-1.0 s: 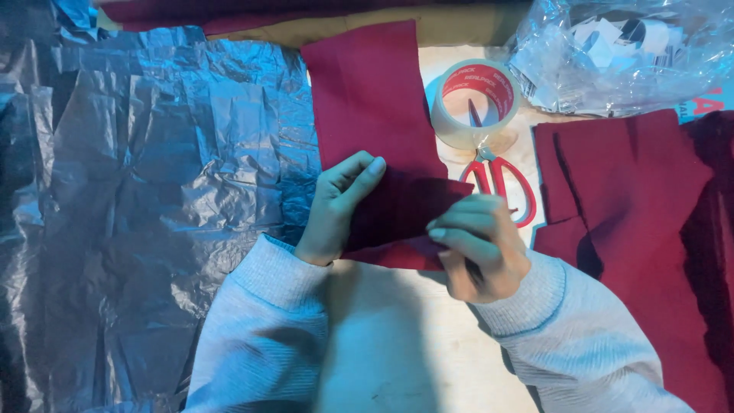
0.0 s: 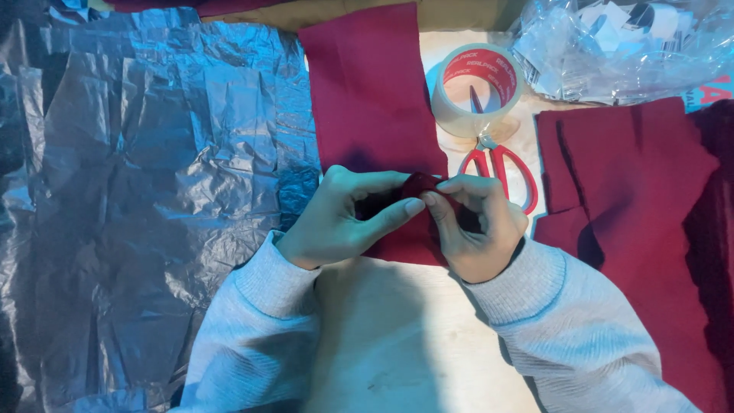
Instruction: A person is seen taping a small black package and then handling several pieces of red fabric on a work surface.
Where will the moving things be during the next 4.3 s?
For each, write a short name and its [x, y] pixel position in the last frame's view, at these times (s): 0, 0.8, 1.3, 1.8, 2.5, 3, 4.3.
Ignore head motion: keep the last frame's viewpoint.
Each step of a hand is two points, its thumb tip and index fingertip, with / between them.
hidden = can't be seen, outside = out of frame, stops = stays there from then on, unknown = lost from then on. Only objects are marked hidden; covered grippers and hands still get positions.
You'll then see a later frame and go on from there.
stack of dark red fabric strips: [382, 166] [388, 159] [389, 162] [389, 164] [391, 170] [392, 170] [385, 207]
left hand: [414, 198]/[425, 202] [378, 160]/[399, 151] [366, 157]/[381, 155] [378, 157]/[378, 151] [389, 159]/[380, 175] [398, 186]/[403, 166] [288, 99]/[291, 100]
right hand: [434, 187]/[446, 187] [442, 171]/[451, 166] [461, 168]/[481, 155] [460, 167]/[479, 137] [457, 162]/[457, 172] [446, 177]/[457, 178] [456, 271]/[425, 258]

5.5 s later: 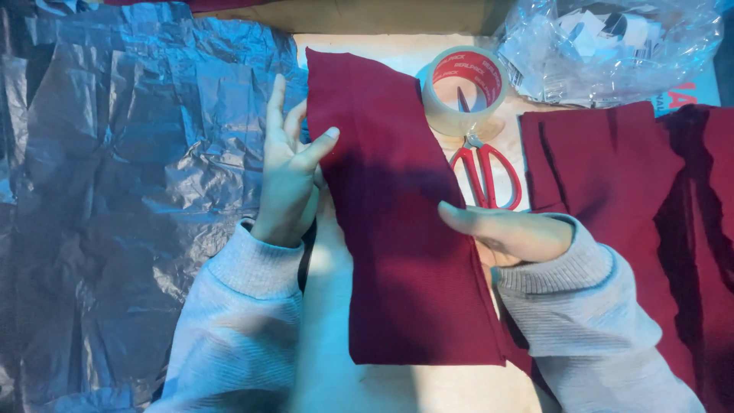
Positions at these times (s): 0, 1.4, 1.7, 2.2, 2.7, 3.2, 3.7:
left hand: [335, 133]/[280, 78] [376, 148]/[365, 143] [390, 170]/[388, 148] [390, 168]/[392, 140] [378, 167]/[385, 147] [399, 180]/[405, 142] [376, 148]/[377, 149]
right hand: [444, 210]/[401, 238] [443, 126]/[505, 164] [440, 151]/[466, 182] [432, 165]/[432, 151] [439, 151]/[441, 141] [433, 143]/[433, 137] [423, 157]/[408, 170]

